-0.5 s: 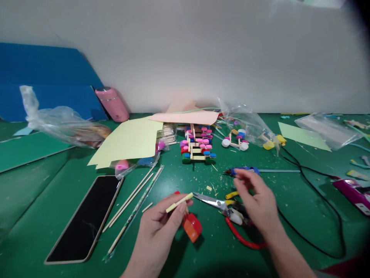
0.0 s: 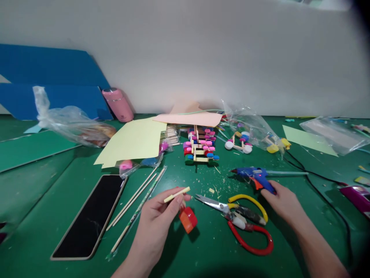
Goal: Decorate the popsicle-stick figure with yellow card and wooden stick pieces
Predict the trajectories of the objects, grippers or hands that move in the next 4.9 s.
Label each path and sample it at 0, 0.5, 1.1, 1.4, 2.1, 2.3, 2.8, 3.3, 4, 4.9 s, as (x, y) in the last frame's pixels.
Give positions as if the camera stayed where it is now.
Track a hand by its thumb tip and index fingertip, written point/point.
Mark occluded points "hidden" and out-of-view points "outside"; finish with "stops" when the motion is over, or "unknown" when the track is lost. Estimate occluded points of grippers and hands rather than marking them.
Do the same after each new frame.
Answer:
blue hot glue gun: (256, 177) (250, 190) (245, 201) (245, 201) (242, 202) stops
right hand: (261, 189)/(262, 188) (250, 213)/(246, 200) (247, 225)/(235, 210) (247, 224)/(236, 211) (244, 228)/(234, 209) (245, 226)/(234, 209) (245, 225)/(234, 212) (243, 225)/(233, 210) (245, 225)/(235, 211) (243, 227)/(233, 213)

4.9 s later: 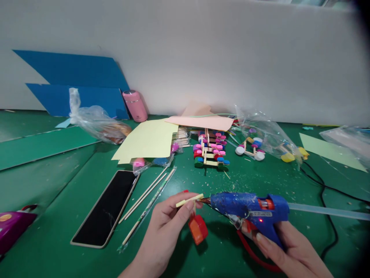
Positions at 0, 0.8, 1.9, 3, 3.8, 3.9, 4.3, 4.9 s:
popsicle-stick scooter with red and orange bottle-cap wheels: (194, 215) (193, 216) (201, 222) (215, 238) stops
blue hot glue gun: (256, 209) (260, 208) (274, 190) stops
left hand: (193, 200)/(198, 196) (192, 200)/(196, 196) (199, 199)/(204, 200) (215, 215)/(219, 215) stops
right hand: (255, 236)/(245, 221) (260, 233)/(249, 225) (276, 200)/(281, 189) (220, 216)/(219, 214) (223, 216)/(218, 212) (223, 215)/(218, 213) (224, 214)/(219, 215) (217, 219)/(216, 213)

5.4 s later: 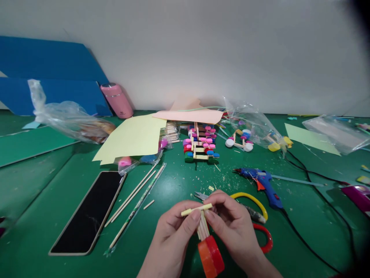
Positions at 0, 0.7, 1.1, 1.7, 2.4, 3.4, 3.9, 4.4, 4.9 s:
popsicle-stick scooter with red and orange bottle-cap wheels: (203, 234) (204, 233) (201, 229) (201, 227) (203, 229) (174, 188) (173, 188) (174, 189) (176, 184)
left hand: (203, 211)/(206, 208) (204, 212)/(206, 210) (199, 210)/(203, 209) (198, 213)/(203, 207) (201, 211)/(203, 208) (181, 189)/(180, 178) (165, 199)/(170, 180) (167, 187)/(177, 181) (173, 186)/(170, 189)
right hand: (206, 213)/(205, 210) (215, 205)/(207, 206) (225, 200)/(220, 205) (212, 206)/(206, 200) (210, 205)/(206, 208) (225, 204)/(222, 218) (267, 202)/(273, 190) (191, 187)/(186, 173) (257, 175)/(248, 179)

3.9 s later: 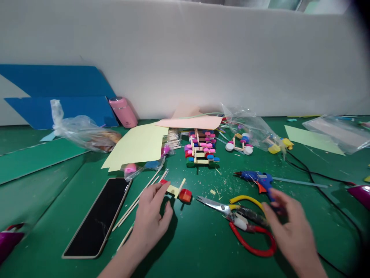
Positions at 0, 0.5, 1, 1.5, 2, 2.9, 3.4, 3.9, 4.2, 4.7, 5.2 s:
popsicle-stick scooter with red and orange bottle-cap wheels: (176, 192) (177, 193) (178, 188) (183, 194) (185, 203) (189, 198) (190, 194) stops
scissors with red and yellow handles: (238, 217) (238, 217) (238, 217) (242, 211) (245, 204) stops
left hand: (168, 202)/(172, 184) (171, 191)/(180, 185) (175, 189)/(174, 193) (185, 195)/(180, 199) (183, 225)/(177, 196) (179, 198)/(180, 189) (185, 183)/(189, 182) (186, 182)/(192, 182) (186, 182)/(192, 181) (188, 182)/(190, 180) (187, 181)/(190, 186)
right hand: (267, 203)/(273, 191) (193, 190)/(187, 177) (255, 176)/(247, 181) (255, 225)/(247, 205) (244, 217)/(245, 199) (201, 184)/(196, 174) (196, 181)/(189, 178) (197, 181)/(191, 179) stops

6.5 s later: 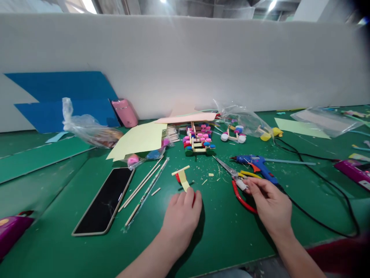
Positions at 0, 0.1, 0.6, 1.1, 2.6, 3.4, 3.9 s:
popsicle-stick scooter with red and orange bottle-cap wheels: (185, 184) (186, 186) (188, 189) (188, 183) (182, 181) (180, 179) (179, 177)
scissors with red and yellow handles: (239, 181) (239, 181) (239, 181) (240, 181) (247, 174) (238, 177) (238, 177)
left hand: (191, 202)/(199, 193) (194, 204)/(201, 194) (206, 219)/(206, 222) (198, 199)/(202, 192) (191, 197)/(197, 191) (189, 195)/(193, 190) (187, 192)/(191, 186)
right hand: (250, 183)/(248, 181) (250, 184)/(247, 182) (258, 180)/(252, 189) (253, 195)/(246, 176) (259, 184)/(251, 169) (208, 200)/(201, 182) (240, 192)/(237, 176)

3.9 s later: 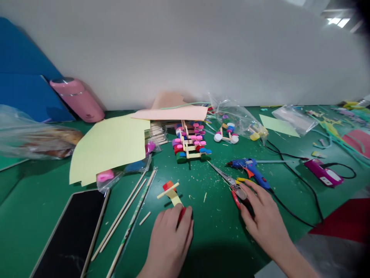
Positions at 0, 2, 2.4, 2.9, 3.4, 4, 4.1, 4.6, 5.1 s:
popsicle-stick scooter with red and orange bottle-cap wheels: (176, 201) (179, 206) (180, 196) (185, 183) (186, 179) (185, 181) stops
left hand: (187, 219)/(191, 209) (194, 237)/(195, 218) (136, 225)/(134, 220) (147, 220)/(147, 211) (172, 196)/(170, 179) (134, 226)/(134, 214) (130, 235)/(131, 224) (128, 220)/(124, 230) (130, 201)/(131, 211)
right hand: (242, 207)/(238, 189) (253, 226)/(253, 208) (187, 209)/(187, 202) (195, 191)/(191, 180) (196, 189)/(191, 176) (196, 191)/(192, 177) (194, 194)/(192, 177) (203, 191)/(200, 191) (204, 191)/(201, 193)

